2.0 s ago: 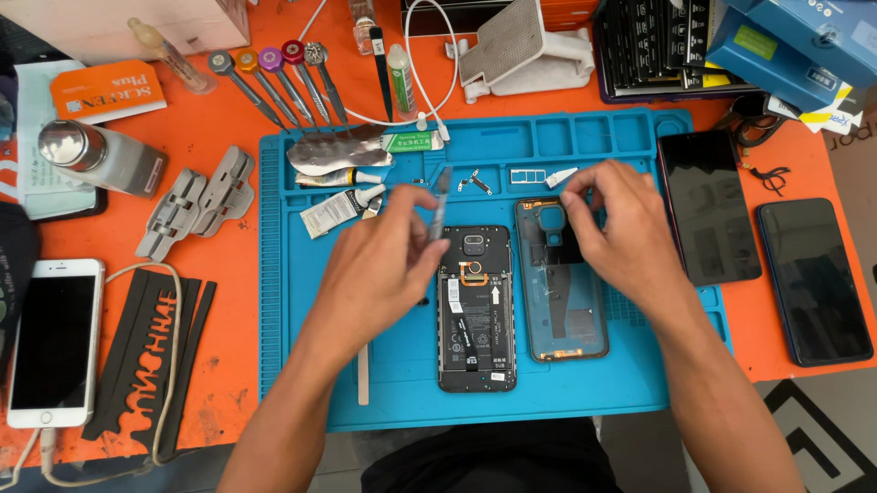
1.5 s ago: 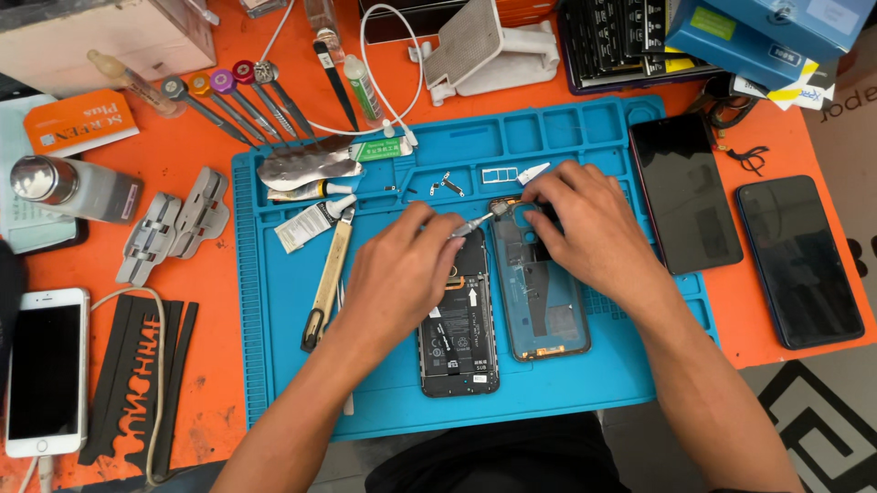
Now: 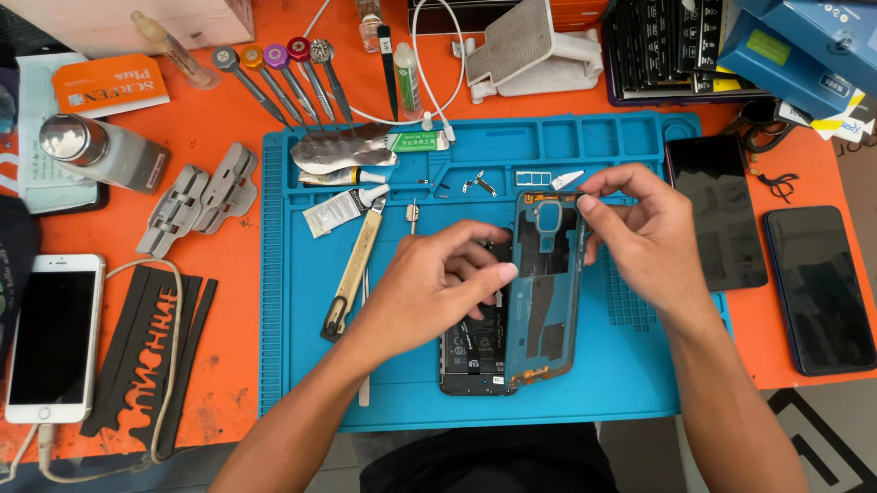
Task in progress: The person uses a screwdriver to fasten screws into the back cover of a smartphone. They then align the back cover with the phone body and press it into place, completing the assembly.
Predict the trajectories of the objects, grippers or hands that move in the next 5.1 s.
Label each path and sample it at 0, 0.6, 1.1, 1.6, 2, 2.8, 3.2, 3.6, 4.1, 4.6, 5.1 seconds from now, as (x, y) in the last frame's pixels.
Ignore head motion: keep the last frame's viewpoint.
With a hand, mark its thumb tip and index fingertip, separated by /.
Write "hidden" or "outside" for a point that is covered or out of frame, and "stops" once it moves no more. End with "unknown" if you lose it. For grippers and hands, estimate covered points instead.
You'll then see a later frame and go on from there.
teal phone back cover: (544, 288) (531, 292) (529, 309) (523, 292) (486, 260) (451, 251) (450, 252) (521, 262) (612, 279) (631, 302) (615, 305)
left hand: (513, 273)/(512, 244) (487, 241)/(496, 238) (477, 235)/(487, 248) (378, 190)/(393, 151) (478, 260)/(488, 223) (432, 253)/(440, 215) (431, 250)/(444, 209) (503, 284)/(504, 225) (427, 270)/(413, 271) (517, 380)/(500, 341) (527, 384)/(521, 336)
right hand: (583, 200)/(587, 195) (576, 211)/(572, 196) (565, 219)/(564, 204) (577, 208)/(575, 191) (584, 203)/(575, 180) (545, 263)/(530, 230) (540, 254)/(535, 238) (549, 238)/(561, 150) (619, 213)/(590, 167) (557, 245)/(544, 213) (524, 300)/(504, 224)

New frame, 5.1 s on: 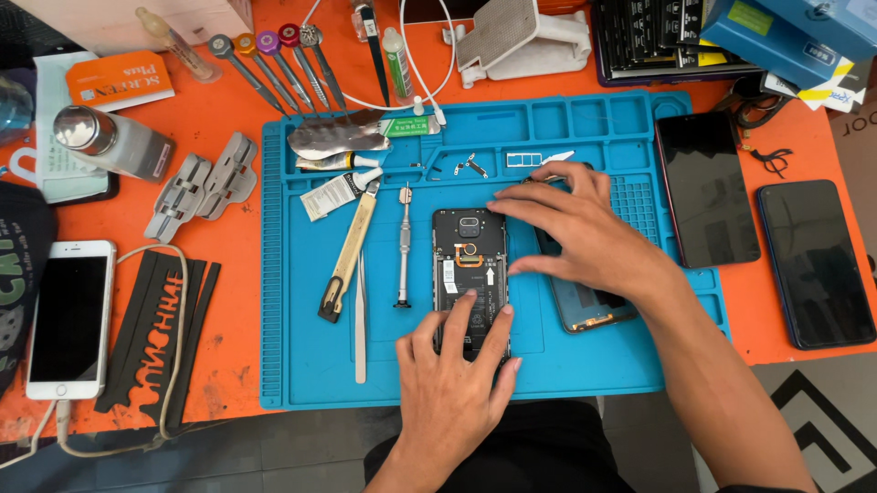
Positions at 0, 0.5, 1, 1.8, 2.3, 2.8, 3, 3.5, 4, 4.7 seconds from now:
left hand: (516, 357)/(509, 310) (512, 348)/(506, 295) (518, 310)/(503, 265) (487, 308)/(494, 263) (487, 319)/(495, 266) (481, 321)/(493, 267) (485, 315)/(492, 269) (487, 311)/(493, 269) (491, 306)/(495, 269) (505, 312)/(490, 263)
right hand: (513, 277)/(491, 202) (513, 225)/(500, 200) (517, 239)/(500, 208) (506, 238)/(499, 235) (509, 237)/(507, 239) (500, 242)/(501, 246) (489, 234)/(487, 236) (505, 255)/(496, 245) stops

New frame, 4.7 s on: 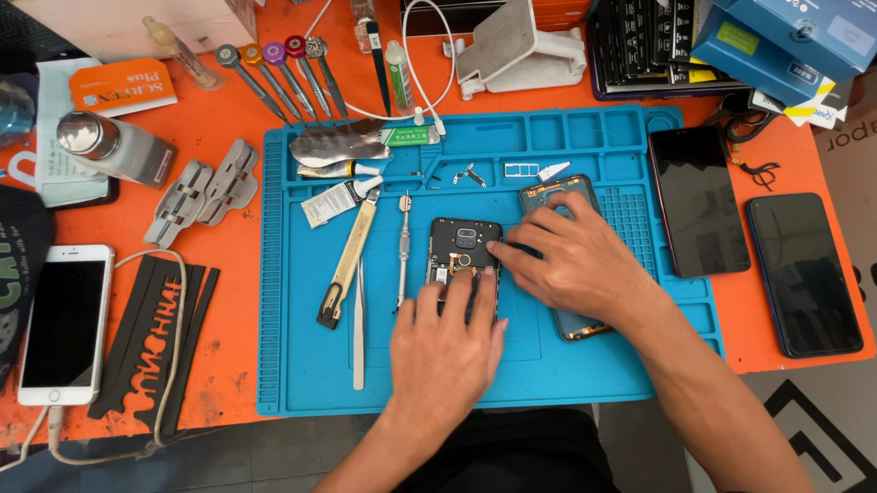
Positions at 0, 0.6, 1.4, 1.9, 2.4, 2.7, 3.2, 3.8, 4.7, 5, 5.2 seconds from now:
left hand: (503, 319)/(489, 271) (479, 283)/(480, 249) (423, 318)/(425, 300) (426, 322)/(425, 298) (422, 326)/(416, 300) (423, 329)/(418, 303) (499, 347)/(495, 306) (500, 304)/(504, 261) (495, 354)/(449, 294) (496, 343)/(455, 280) (493, 345)/(463, 284)
right hand: (502, 258)/(493, 247) (500, 257)/(496, 252) (505, 256)/(501, 248) (507, 251)/(508, 251) (506, 253)/(492, 245) (508, 246)/(492, 239) (508, 262)/(490, 221) (513, 259)/(494, 223) (628, 279)/(648, 248) (561, 323)/(617, 263) (553, 327)/(610, 263)

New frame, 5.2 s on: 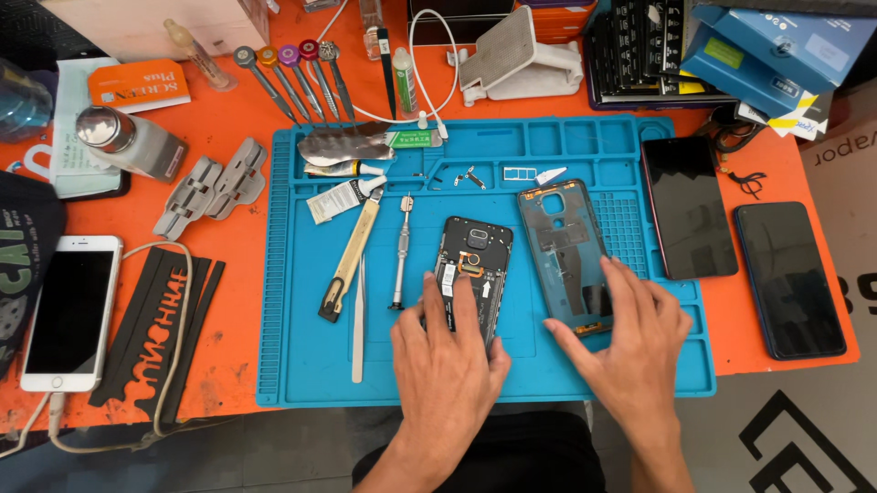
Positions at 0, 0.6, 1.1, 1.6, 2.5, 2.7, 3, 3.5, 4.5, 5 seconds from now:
teal phone back cover: (567, 259) (565, 262) (558, 273) (568, 276) (568, 284) (563, 281) (545, 285) (532, 288) (483, 303) (480, 308)
opened black smartphone body: (467, 292) (463, 290) (459, 313) (458, 316) (462, 306) (462, 306) (467, 308) (470, 309) (459, 305) (463, 315)
left hand: (490, 341)/(462, 280) (476, 345)/(454, 280) (450, 302)/(432, 259) (429, 294)/(432, 261) (437, 291)/(450, 254) (437, 294)/(450, 258) (445, 294)/(455, 255) (431, 288)/(474, 260) (436, 297)/(439, 278) (448, 305)/(486, 269)
right hand: (548, 326)/(605, 264) (568, 323)/(605, 275) (598, 311)/(614, 256) (615, 310)/(617, 255) (617, 314)/(575, 262) (609, 319)/(576, 260) (578, 339)/(575, 270) (552, 353)/(553, 272) (466, 391)/(489, 303) (460, 402)/(483, 314)

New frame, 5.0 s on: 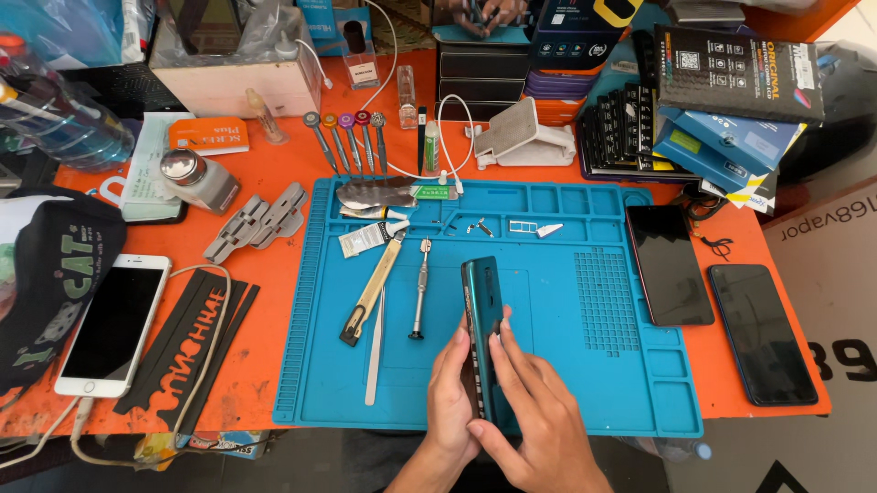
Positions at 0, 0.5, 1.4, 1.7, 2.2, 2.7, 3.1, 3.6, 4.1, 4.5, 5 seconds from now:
teal phone back cover: (489, 336) (492, 347) (526, 375) (534, 344) (529, 373) (538, 382) (529, 385) (533, 396) (556, 378) (574, 365) (542, 348)
opened black smartphone body: (474, 341) (482, 352) (520, 381) (533, 352) (527, 386) (536, 392) (529, 386) (533, 401) (524, 352) (574, 354) (542, 348)
left hand: (462, 331)/(495, 303) (481, 342)/(484, 304) (447, 347)/(461, 380) (454, 355)/(479, 343) (446, 370)/(476, 357) (470, 380)/(486, 354) (488, 391)/(495, 374) (492, 395)/(503, 384) (466, 333)/(490, 333) (465, 371)/(513, 322) (489, 347)/(496, 339)
right hand: (470, 418)/(493, 339) (480, 416)/(499, 337) (562, 423)/(530, 354) (586, 357)/(580, 320) (627, 379)/(583, 355) (628, 394)/(581, 375) (630, 397)/(592, 391) (617, 421)/(582, 416) (607, 331)/(603, 300) (651, 384)/(625, 348) (613, 359)/(597, 343)

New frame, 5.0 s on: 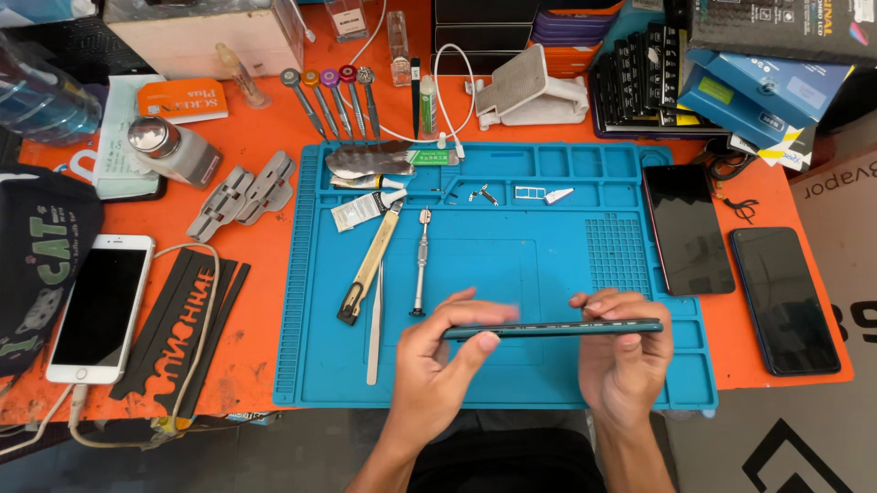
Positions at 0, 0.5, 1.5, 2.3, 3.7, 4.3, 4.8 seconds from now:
teal phone back cover: (552, 329) (556, 346) (555, 355) (557, 341) (557, 329) (517, 331) (506, 332)
opened black smartphone body: (552, 329) (556, 332) (553, 335) (556, 331) (557, 329) (517, 331) (506, 332)
left hand: (495, 331)/(503, 321) (524, 358)/(507, 339) (516, 366)/(506, 348) (501, 353)/(504, 332) (482, 339)/(460, 380) (455, 326)/(464, 277) (462, 309)/(442, 237)
right hand: (630, 339)/(612, 320) (654, 351)/(626, 342) (573, 367)/(622, 348) (598, 349)/(631, 330) (623, 295)/(617, 276) (598, 336)/(575, 300) (530, 399)/(546, 313)

